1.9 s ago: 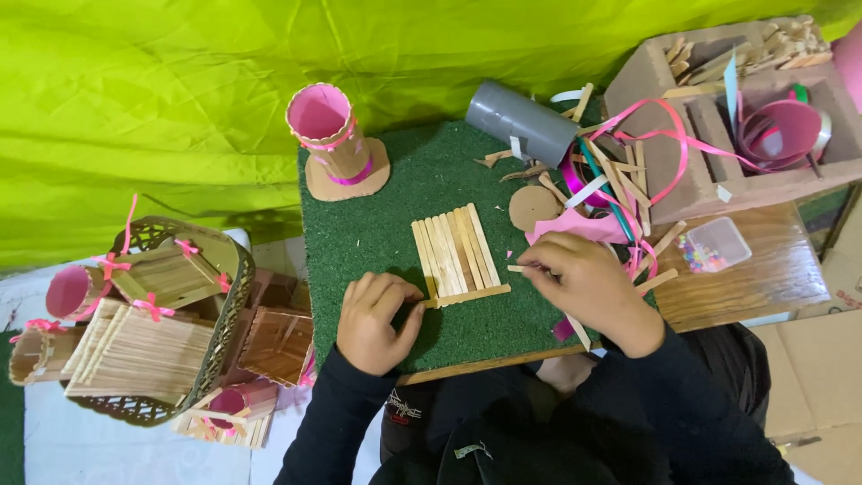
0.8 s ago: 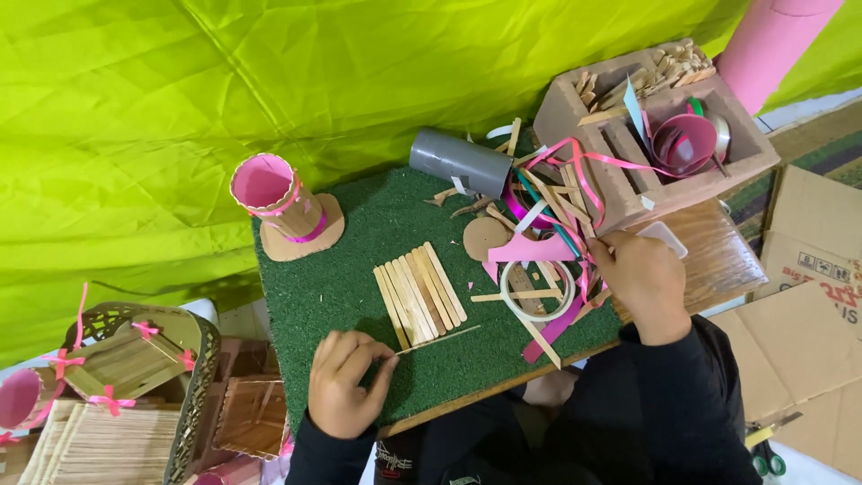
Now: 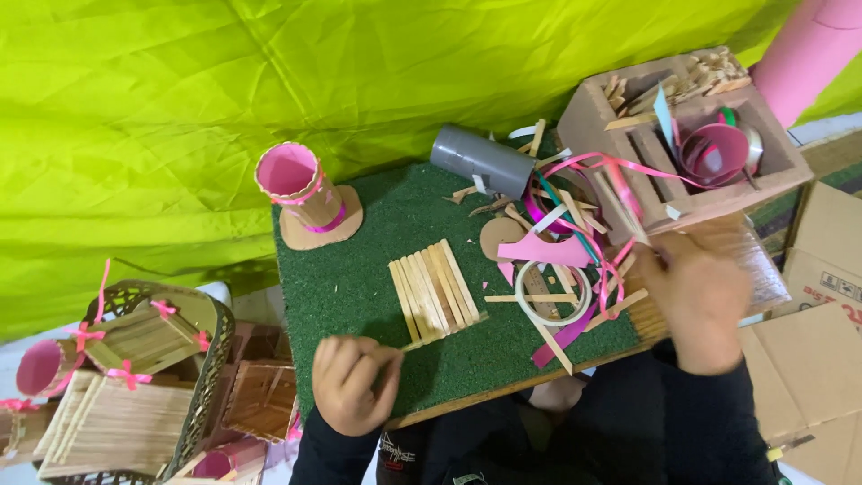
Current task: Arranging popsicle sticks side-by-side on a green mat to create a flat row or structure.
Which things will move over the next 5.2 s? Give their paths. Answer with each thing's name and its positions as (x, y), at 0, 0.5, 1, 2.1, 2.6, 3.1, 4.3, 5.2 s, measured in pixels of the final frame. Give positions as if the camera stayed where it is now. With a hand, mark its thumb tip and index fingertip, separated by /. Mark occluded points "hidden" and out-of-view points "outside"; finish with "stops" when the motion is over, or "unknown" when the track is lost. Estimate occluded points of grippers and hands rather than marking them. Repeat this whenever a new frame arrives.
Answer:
tan popsicle stick: (443, 333) (358, 301) (350, 295) (352, 297) (343, 298) stops
pale popsicle stick: (531, 298) (531, 298) (531, 298) (494, 274) (474, 268) stops
light wooden popsicle stick: (621, 207) (546, 254) (506, 267) (507, 266) (500, 270) (473, 265) (467, 272) (467, 272)
left hand: (395, 355)/(392, 359) (330, 338)/(325, 342) (325, 335)/(324, 343) (329, 335)/(325, 345) (337, 331)/(328, 349) stops
right hand: (646, 250)/(666, 247) (579, 308)/(591, 300) (519, 305)/(537, 315) (520, 308)/(534, 320) (529, 293)/(520, 288) (493, 291)/(486, 288) (489, 300)/(480, 293) (485, 303)/(477, 299)

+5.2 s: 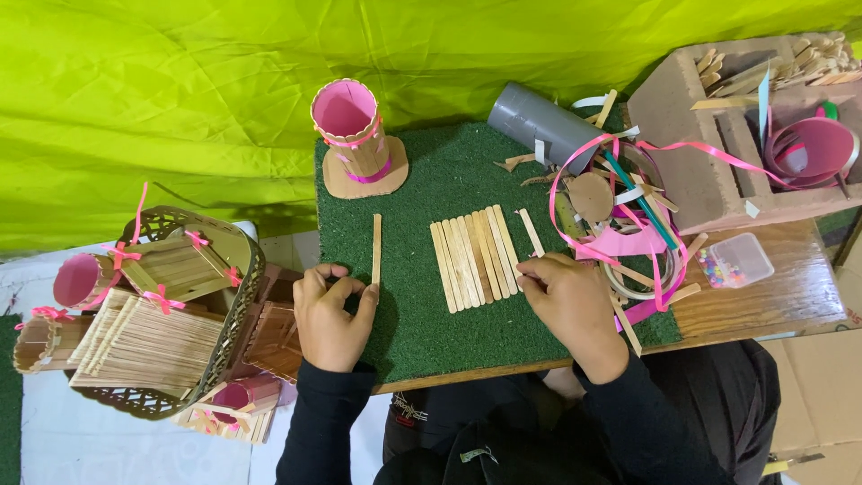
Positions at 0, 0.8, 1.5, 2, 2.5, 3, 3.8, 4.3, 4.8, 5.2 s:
tan popsicle stick: (376, 255) (375, 255) (376, 255) (376, 255) (376, 255) (376, 255) (416, 269) (423, 269) stops
pale popsicle stick: (535, 240) (535, 240) (534, 244) (520, 243) (520, 246) stops
left hand: (370, 285)/(362, 304) (368, 284)/(361, 303) (369, 285)/(361, 304) (370, 285)/(362, 304) (371, 286)/(363, 303) (369, 286)/(362, 305) (416, 296)/(406, 307) (426, 295)/(415, 311) (430, 292)/(419, 311) (436, 296)/(421, 312)
right hand: (526, 281)/(518, 276) (537, 274)/(528, 268) (545, 279)/(544, 260) (533, 269)/(527, 253) (534, 271)/(526, 256) (532, 272)/(525, 259) (522, 271)/(523, 259) stops

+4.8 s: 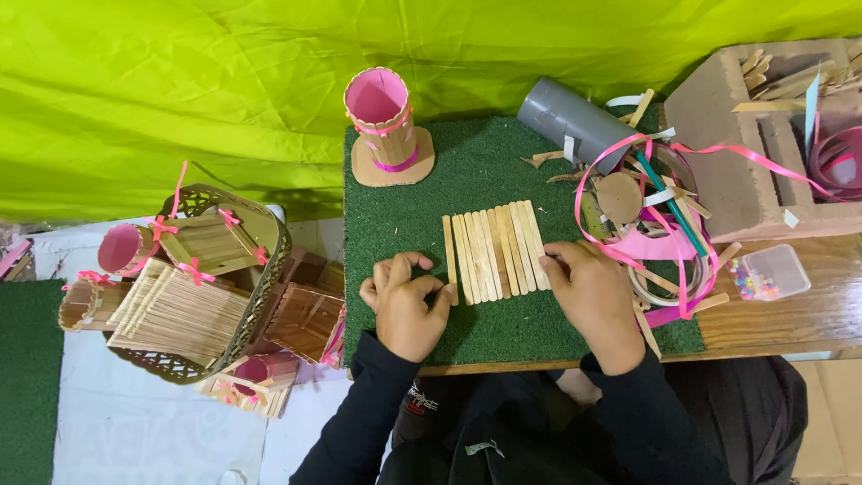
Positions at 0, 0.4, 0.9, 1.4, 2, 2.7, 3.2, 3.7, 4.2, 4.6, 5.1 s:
left hand: (451, 282)/(439, 300) (457, 286)/(440, 301) (449, 293)/(446, 273) (455, 291)/(448, 262) (458, 285)/(452, 249) (461, 289)/(454, 246) (461, 291)/(458, 249) (464, 291)/(457, 247) stops
right hand: (547, 266)/(546, 255) (549, 265)/(545, 254) (548, 267)/(545, 255) (547, 266)/(546, 255) (544, 264)/(545, 254) (544, 264)/(545, 253) (542, 264)/(543, 252) (470, 308)/(471, 291) stops

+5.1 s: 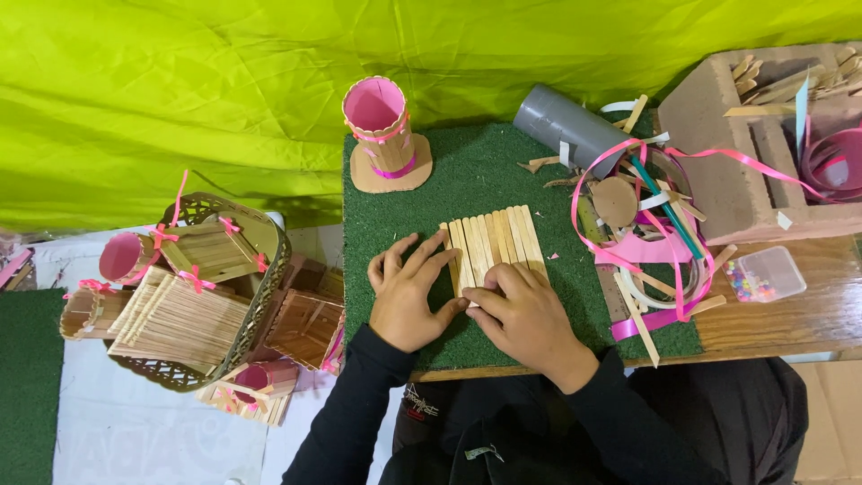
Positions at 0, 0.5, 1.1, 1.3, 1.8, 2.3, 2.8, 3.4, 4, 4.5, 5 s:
left hand: (465, 302)/(456, 253) (468, 302)/(456, 252) (418, 277)/(413, 283) (418, 277)/(414, 282) (419, 278)/(415, 283) (419, 278)/(417, 284) (419, 278)/(417, 283) (421, 278)/(417, 283) (421, 279)/(415, 282) (418, 279)/(414, 281) (428, 280)/(425, 280)
right hand: (470, 309)/(469, 297) (474, 306)/(472, 284) (668, 304)/(678, 287) (757, 302)/(765, 288) (750, 300)/(759, 283) (728, 292)/(734, 275) (650, 332)/(648, 323) (790, 269)/(803, 263) outside (846, 96)/(855, 64) (741, 93)/(744, 102)

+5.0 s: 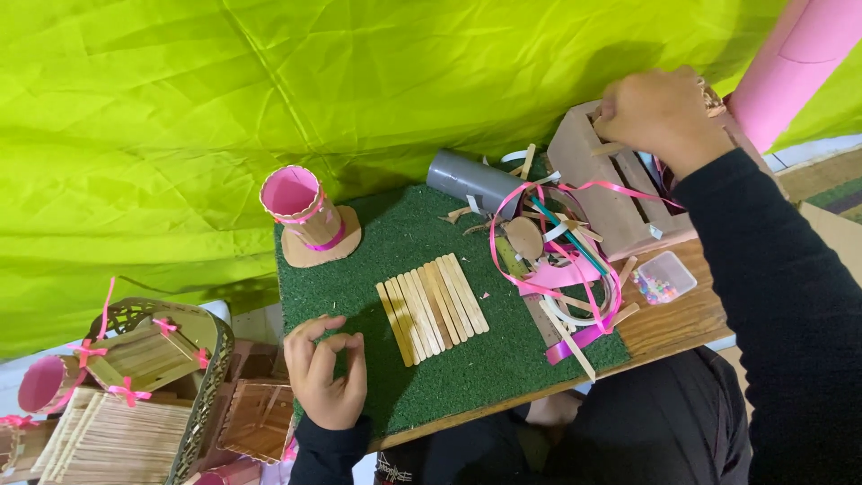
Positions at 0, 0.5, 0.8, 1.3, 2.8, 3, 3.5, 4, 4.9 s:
tan popsicle stick: hidden (516, 239) (433, 334) (441, 336) (440, 343) stops
left hand: (366, 340)/(362, 342) (386, 333)/(383, 329) (388, 361)/(388, 349) (396, 359)/(397, 354) (396, 363)/(397, 359) (396, 364)/(397, 360) (396, 363)/(397, 360) (385, 351)/(375, 323) (387, 348)/(382, 319)
right hand: (591, 139)/(596, 144) (532, 249)/(528, 236) (480, 314)/(477, 303) (487, 319)/(483, 313) (483, 331)/(476, 327) (483, 330)/(477, 328) (484, 330)/(477, 329) (477, 310)/(464, 308) (471, 302)/(454, 294)

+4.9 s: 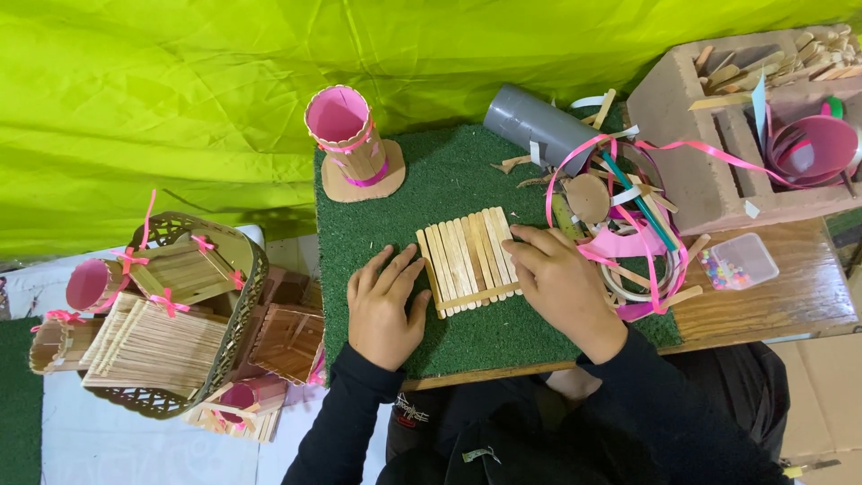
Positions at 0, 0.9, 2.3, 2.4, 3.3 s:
tan popsicle stick: (481, 295) (481, 295) (503, 344) (503, 344) (426, 285)
white tape roll: (640, 271) (640, 271) (635, 272) (630, 276) (721, 218)
left hand: (425, 292)/(423, 262) (409, 294)/(423, 297) (467, 351)/(464, 350) (464, 352)/(460, 349) (403, 306)/(393, 285)
right hand: (523, 256)/(505, 245) (528, 274)/(520, 271) (628, 296)/(629, 279) (632, 298)/(629, 275) (783, 251)/(787, 216)

